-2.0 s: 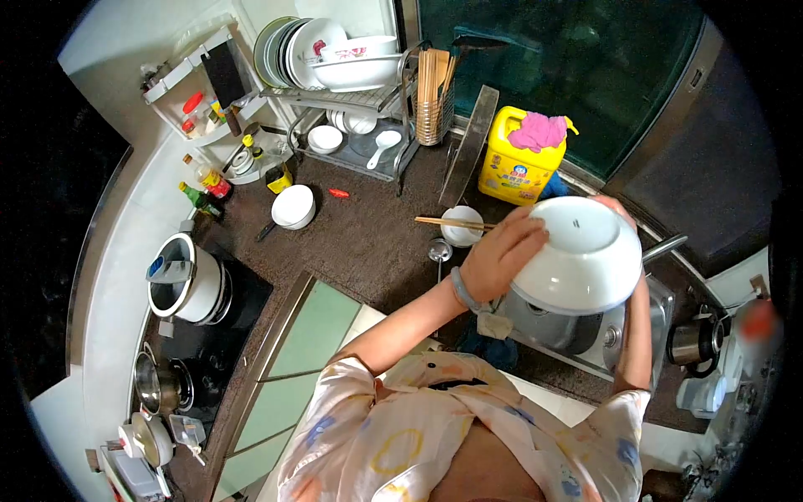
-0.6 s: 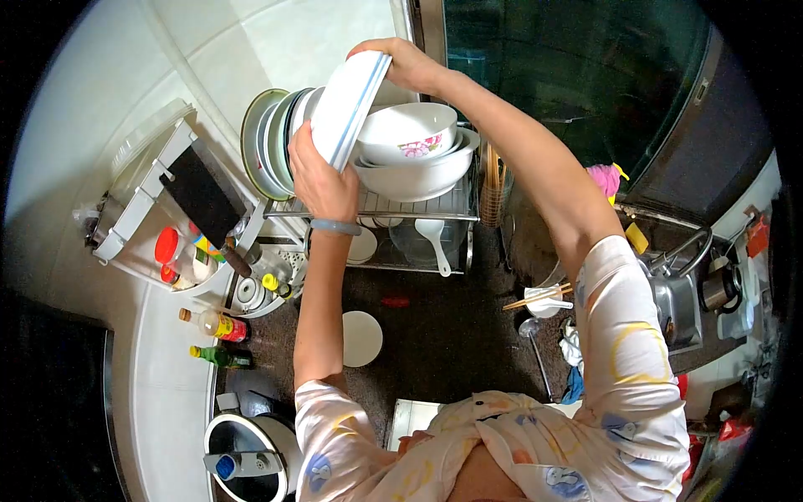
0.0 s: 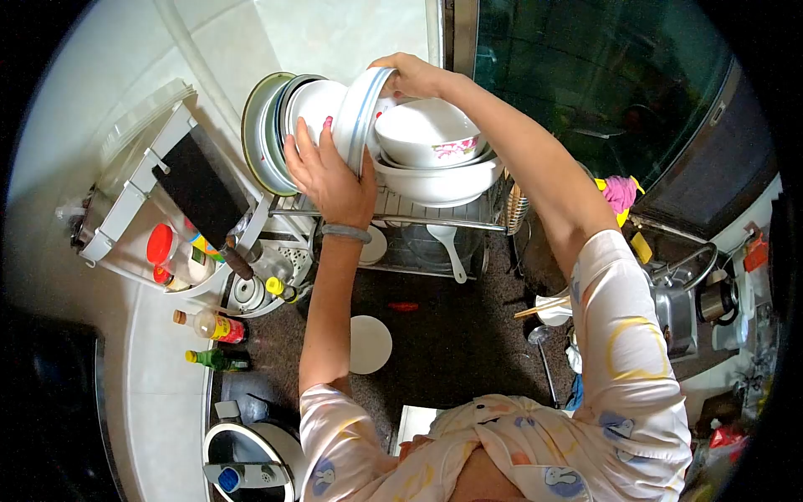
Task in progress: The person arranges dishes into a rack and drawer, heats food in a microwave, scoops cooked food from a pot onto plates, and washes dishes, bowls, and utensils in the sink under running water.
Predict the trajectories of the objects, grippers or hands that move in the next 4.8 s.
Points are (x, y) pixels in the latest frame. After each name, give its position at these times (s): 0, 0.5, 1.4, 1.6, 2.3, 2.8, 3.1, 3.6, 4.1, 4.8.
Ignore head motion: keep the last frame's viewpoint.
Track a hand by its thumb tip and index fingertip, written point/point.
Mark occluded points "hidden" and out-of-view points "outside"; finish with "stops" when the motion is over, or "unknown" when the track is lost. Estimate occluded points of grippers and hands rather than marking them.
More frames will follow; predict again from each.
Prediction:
large white bowl with blue rim: (356, 118) (349, 118) (367, 127) stops
wooden chopsticks: (543, 307) (543, 307) (543, 307) (543, 307) (543, 307) (586, 322) (615, 339) (637, 334) (641, 329) (642, 323)

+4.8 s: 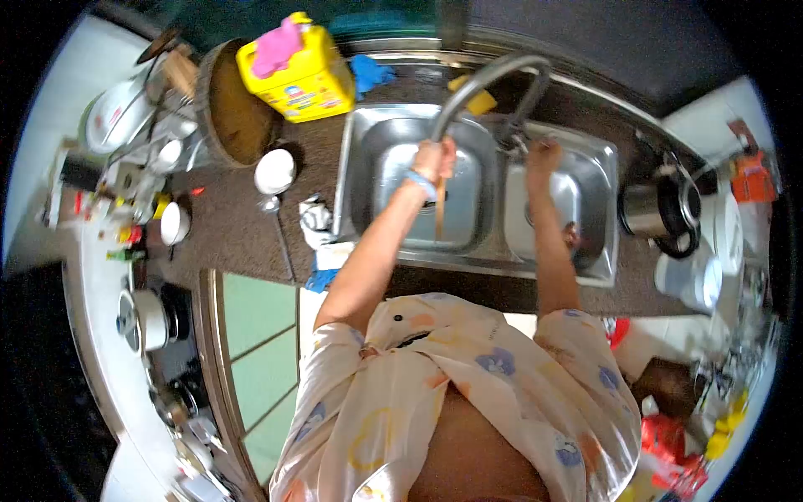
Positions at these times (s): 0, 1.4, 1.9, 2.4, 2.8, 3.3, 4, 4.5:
wooden chopsticks: (442, 198) (431, 184) (443, 169) (298, 151) (152, 157) (165, 91) hidden hidden
small white soup spoon: (279, 172) (279, 172) (279, 172) (279, 172) (279, 172) (279, 172) (275, 174) (307, 163)
metal faucet lever: (527, 148) (533, 141) (533, 141) (536, 145) (537, 133) (528, 135) stops
left hand: (444, 129)/(453, 149) (441, 198)/(445, 201) (433, 198)/(432, 192) (406, 179)/(405, 179) (143, 154)/(149, 147) (158, 87)/(156, 87) (226, 187)/(226, 188) (303, 165)/(313, 169)
right hand: (535, 139)/(538, 139) (423, 139)/(415, 146) (449, 126)/(441, 132) (541, 140)/(544, 136) (531, 132)/(535, 126) (507, 163)/(528, 150) (276, 176)/(283, 166) (316, 175)/(322, 171)

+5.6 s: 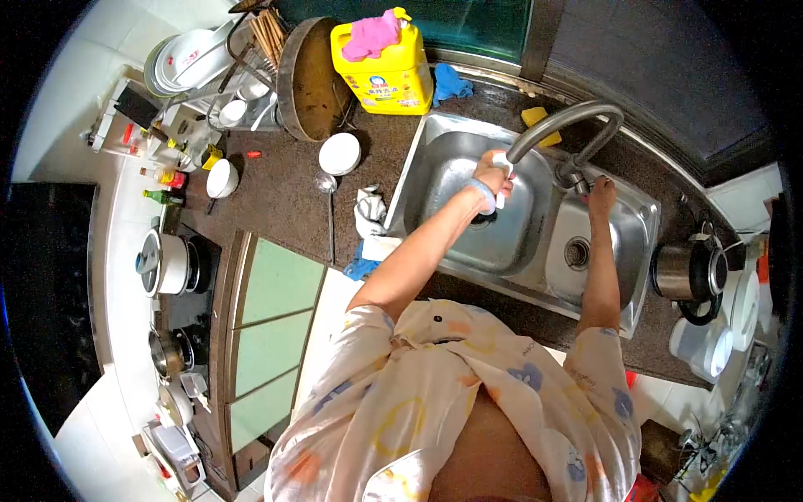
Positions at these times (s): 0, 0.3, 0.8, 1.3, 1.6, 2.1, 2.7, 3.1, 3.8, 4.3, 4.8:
small white soup spoon: (502, 176) (508, 180) (495, 215) (481, 186) (392, 237) (406, 238) (482, 202) (496, 186) hidden hidden hidden
small white bowl: (339, 154) (339, 154) (339, 154) (341, 154) (342, 154) (446, 168) (486, 191) (472, 191) (473, 195) (482, 202) (470, 194)
beige dish sponge: (380, 248) (380, 248) (380, 248) (380, 248) (380, 248) (398, 245) hidden hidden hidden hidden (467, 203)
left hand: (511, 172)/(505, 157) (512, 159)/(513, 175) (499, 193)/(494, 177) (348, 160)/(354, 169) (351, 160)/(349, 155) (433, 181)/(439, 170) (474, 183)/(468, 176) (454, 185)/(456, 168) (457, 183)/(464, 171) (467, 208)/(470, 184) (466, 194)/(468, 188)
right hand: (596, 175)/(594, 180) (600, 175)/(595, 185) (503, 180)/(489, 185) (463, 178)/(467, 171) (389, 247)/(391, 230) (401, 249)/(404, 236) (478, 205)/(488, 195) (481, 187)/(493, 186) (487, 190)/(485, 176) (487, 187)/(498, 178) (478, 203)/(476, 195)

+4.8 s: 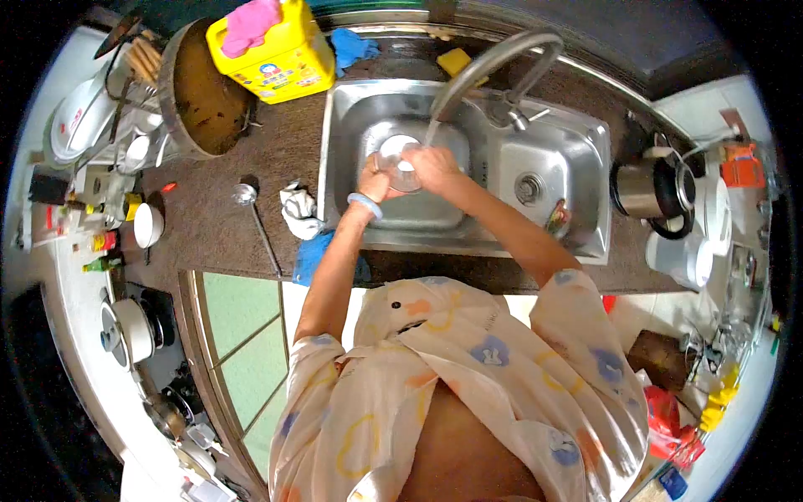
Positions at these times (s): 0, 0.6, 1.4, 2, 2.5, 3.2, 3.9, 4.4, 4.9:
small white soup spoon: hidden hidden (416, 151) (422, 152) (420, 157) (427, 182) (438, 149) (429, 162) (337, 161)
small white bowl: (399, 162) (393, 160) (412, 163) (433, 167) (410, 162) (405, 153) (413, 156) (399, 162) (391, 110)
beige dish sponge: (399, 171) hidden hidden hidden hidden hidden hidden hidden (324, 176)
left hand: (395, 163)/(395, 155) (393, 153)/(380, 156) (408, 164)/(400, 149) (417, 198)/(421, 193) (410, 173)/(409, 171) (385, 157)/(390, 151) (404, 159)/(403, 163) (397, 172)/(397, 171) (395, 130)/(394, 130)
right hand: (410, 168)/(406, 160) (387, 181)/(390, 169) (424, 153)/(422, 143) (421, 154)/(419, 142) (410, 162)/(422, 145) (421, 175)/(428, 168) (426, 148)/(435, 137) (423, 167)/(429, 155) (330, 172)/(333, 154)

